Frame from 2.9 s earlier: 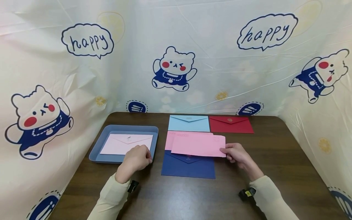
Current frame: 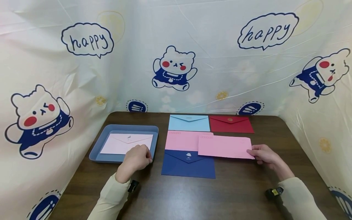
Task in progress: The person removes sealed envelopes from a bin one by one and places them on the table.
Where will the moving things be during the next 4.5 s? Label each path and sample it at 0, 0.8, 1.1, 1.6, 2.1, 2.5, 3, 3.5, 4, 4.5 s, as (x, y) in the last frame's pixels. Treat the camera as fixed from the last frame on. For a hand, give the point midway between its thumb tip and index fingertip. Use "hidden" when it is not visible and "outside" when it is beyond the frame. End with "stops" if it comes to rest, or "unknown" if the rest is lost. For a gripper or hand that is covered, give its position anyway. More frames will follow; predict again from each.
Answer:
pink envelope: (225, 147) (235, 148) (238, 148) (241, 146) (243, 147) stops
right hand: (243, 153) (252, 155) (256, 155) (258, 154) (262, 154) (264, 155) (263, 154) (263, 151) (265, 149) (265, 148)

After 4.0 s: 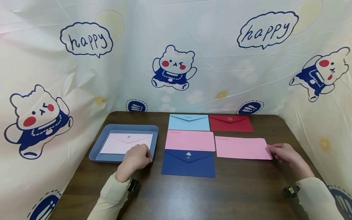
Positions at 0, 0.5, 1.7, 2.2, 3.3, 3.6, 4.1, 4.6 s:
pink envelope: (243, 148) (242, 148) (240, 145) (239, 143) stops
right hand: (265, 148) (264, 147) (241, 153) (239, 153) stops

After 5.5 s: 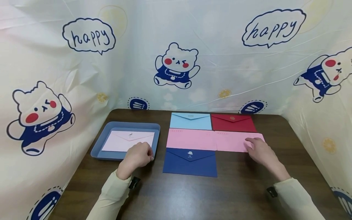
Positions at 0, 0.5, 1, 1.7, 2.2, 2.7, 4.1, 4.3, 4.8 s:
left hand: (146, 159) (147, 159) (146, 157) (131, 141) (116, 136) (107, 134) stops
right hand: (241, 144) (230, 137) (216, 137) (190, 132) (166, 130) (150, 132) (137, 145) (136, 144) (140, 139)

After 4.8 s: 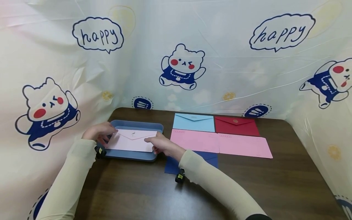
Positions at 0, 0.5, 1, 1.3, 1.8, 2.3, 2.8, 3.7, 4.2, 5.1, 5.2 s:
pale lilac envelope with flap: (131, 140) (129, 140) (128, 141) (128, 142) (129, 142) (131, 140) (134, 139) (142, 141) (148, 142) (156, 143) (157, 143)
left hand: (110, 132) (111, 133) (110, 132) (110, 133) (110, 133) (109, 135) (112, 137) (116, 138) (118, 135) (148, 159) (149, 161)
right hand: (144, 138) (143, 138) (139, 142) (139, 144) (141, 144) (144, 143) (151, 143) (160, 146) (166, 147) (174, 148) (174, 149)

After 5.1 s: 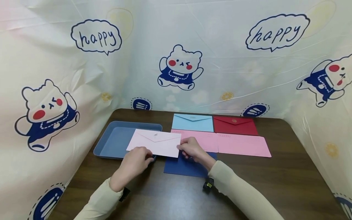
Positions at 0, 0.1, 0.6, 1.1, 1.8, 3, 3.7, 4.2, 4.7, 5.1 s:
pale lilac envelope with flap: (155, 143) (156, 143) (160, 144) (167, 145) (176, 148) (190, 153) (202, 159) (209, 160) (217, 162) (222, 163)
right hand: (172, 148) (173, 149) (178, 150) (186, 152) (195, 154) (209, 159) (221, 165) (228, 165) (236, 167) (241, 169)

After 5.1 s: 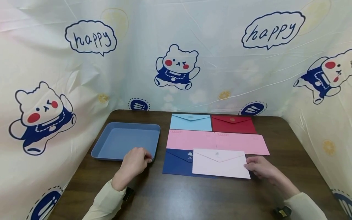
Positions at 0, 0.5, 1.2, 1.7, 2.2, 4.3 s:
pale lilac envelope with flap: (220, 163) (225, 163) (234, 165) (241, 166) (246, 168) hidden
right hand: (239, 167) (245, 169) (254, 171) (260, 172) (266, 173) unknown

